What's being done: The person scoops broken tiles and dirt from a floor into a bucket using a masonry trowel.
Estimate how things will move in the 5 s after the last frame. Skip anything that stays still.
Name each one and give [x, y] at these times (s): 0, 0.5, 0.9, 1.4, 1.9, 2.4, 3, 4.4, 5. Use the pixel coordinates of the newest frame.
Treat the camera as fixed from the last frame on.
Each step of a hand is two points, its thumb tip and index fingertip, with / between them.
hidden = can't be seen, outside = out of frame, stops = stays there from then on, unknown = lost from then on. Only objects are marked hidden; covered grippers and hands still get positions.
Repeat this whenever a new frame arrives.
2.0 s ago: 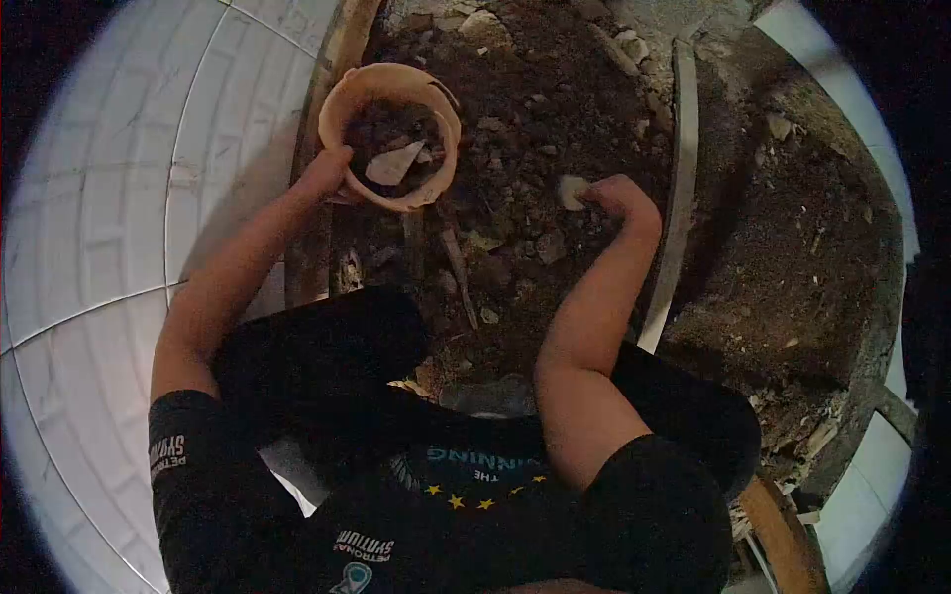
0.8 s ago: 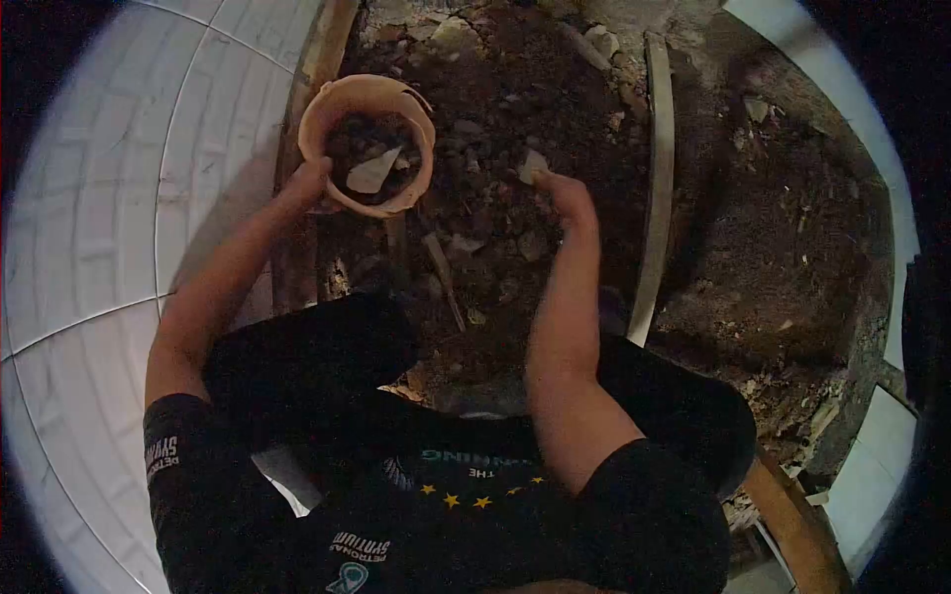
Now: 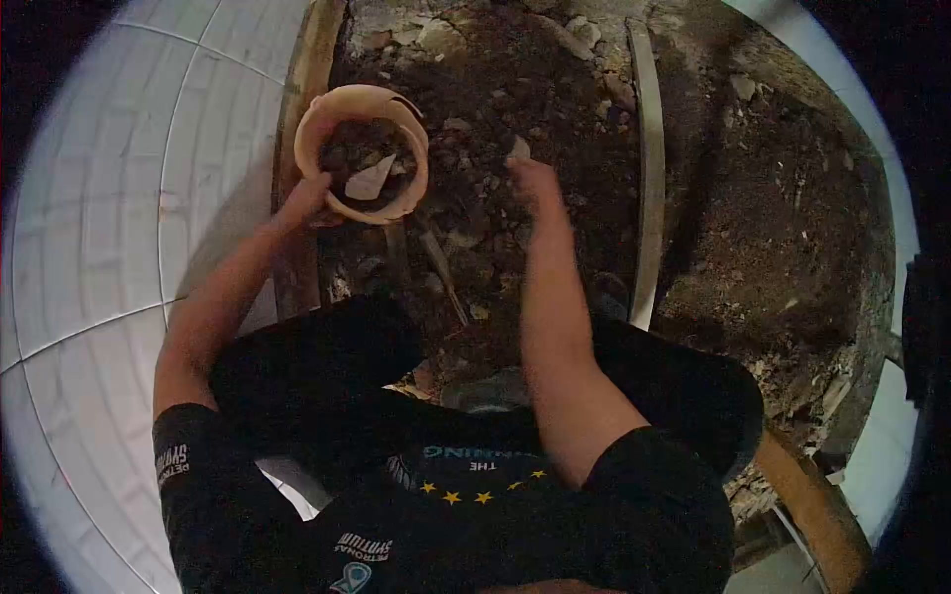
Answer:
masonry trowel: [519, 153] [508, 132] [509, 134] [387, 125] [595, 130] [560, 132] [517, 144] [559, 157] [571, 188]
left hand: [331, 177]/[329, 194] [338, 182]/[333, 189] [319, 147]/[324, 168] [318, 150]/[326, 165] [325, 155]/[331, 169] stops
right hand: [515, 163]/[513, 165] [496, 133]/[495, 141] [512, 145]/[512, 140] [405, 151]/[408, 126] [577, 143]/[591, 139] [533, 148]/[551, 150] [525, 153]/[523, 153] [574, 167]/[583, 165] [605, 194]/[610, 190]

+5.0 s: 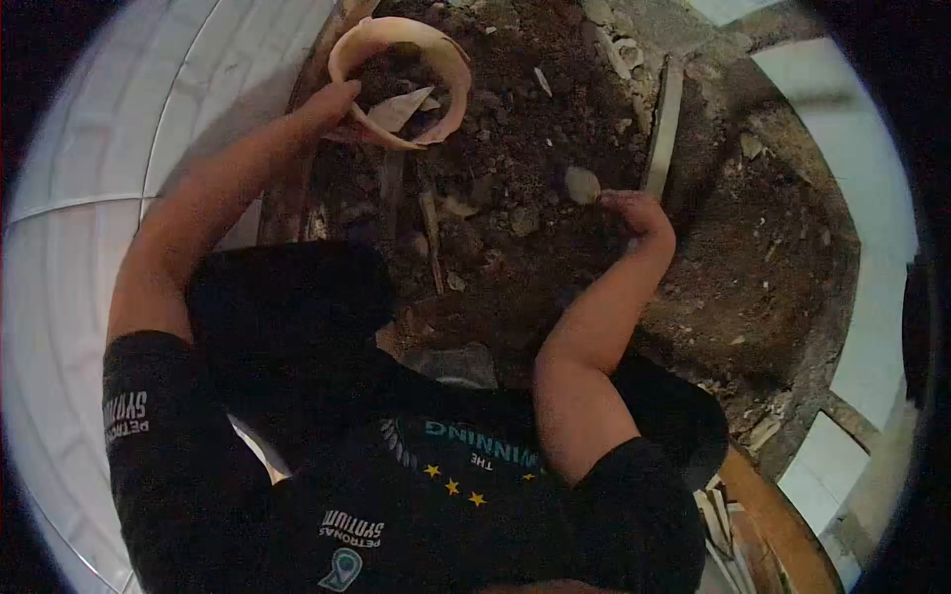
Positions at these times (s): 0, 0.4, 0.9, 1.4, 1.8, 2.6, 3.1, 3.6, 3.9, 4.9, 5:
masonry trowel: [584, 187] [550, 229] [507, 216] [503, 213] [504, 211] [494, 207] [501, 209] [497, 209] [504, 196] [520, 95] [555, 108]
left hand: [362, 86]/[367, 103] [367, 87]/[367, 100] [386, 85]/[387, 96] [377, 89]/[384, 105] [375, 83]/[382, 104] [375, 82]/[375, 95] [367, 82]/[368, 98] [365, 85]/[368, 99] [369, 82]/[371, 91] [375, 76]/[373, 97] [379, 78]/[374, 96]
right hand: [616, 202]/[618, 199] [581, 228]/[582, 225] [515, 231]/[517, 229] [492, 227]/[502, 222] [514, 231]/[513, 223] [519, 221]/[509, 220] [495, 226]/[507, 220] [506, 228]/[509, 220] [509, 217]/[516, 207] [509, 143]/[534, 117] [541, 150]/[566, 132]

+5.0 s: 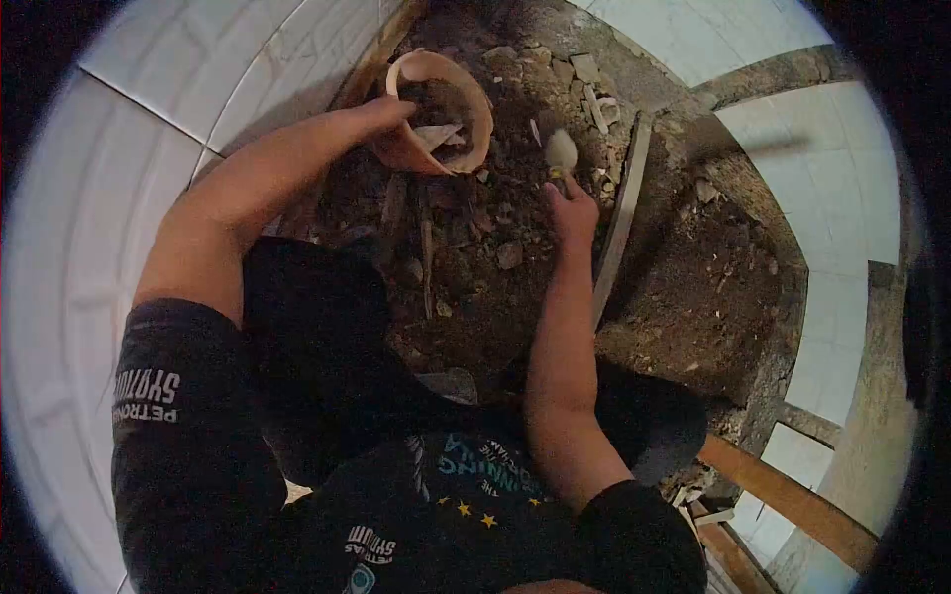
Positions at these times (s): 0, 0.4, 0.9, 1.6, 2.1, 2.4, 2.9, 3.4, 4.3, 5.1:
masonry trowel: [562, 154] [578, 239] [551, 235] [536, 204] [544, 169] [549, 164] [521, 92] [598, 216] [561, 191] [499, 117]
left hand: [414, 106]/[403, 122] [412, 106]/[405, 126] [411, 108]/[407, 122] [409, 107]/[400, 129] [411, 116]/[401, 132] [402, 112]/[392, 125] [408, 114]/[403, 127] [408, 116]/[399, 128] [404, 120]/[393, 134] [432, 101]/[425, 127]
right hand: [548, 187]/[567, 175] [566, 246]/[574, 255] [546, 244]/[551, 242] [532, 212]/[531, 211] [541, 173]/[540, 172] [544, 177]/[541, 176] [524, 138]/[528, 119] [590, 216]/[595, 222] [556, 194]/[554, 194] [506, 145]/[513, 127]

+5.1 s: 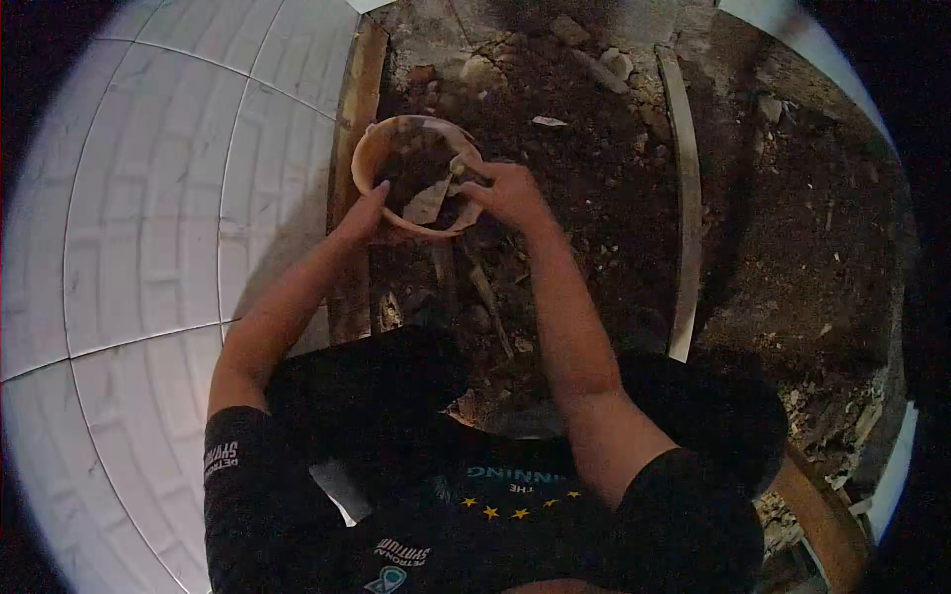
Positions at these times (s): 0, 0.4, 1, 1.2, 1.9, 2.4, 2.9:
masonry trowel: [453, 160] [580, 139] [595, 188] [585, 185] [562, 193] [479, 146] [632, 169]
left hand: [388, 179]/[405, 198] [384, 185]/[385, 195] [384, 187]/[388, 204] [382, 188]/[388, 204] [386, 188]/[391, 200] [383, 190]/[389, 199] [386, 196]/[384, 198]
right hand: [471, 186]/[478, 159] [576, 168]/[590, 157] [577, 208]/[591, 200] [584, 204]/[590, 196] [574, 210]/[574, 204] [506, 181]/[509, 154] [623, 185]/[635, 177]

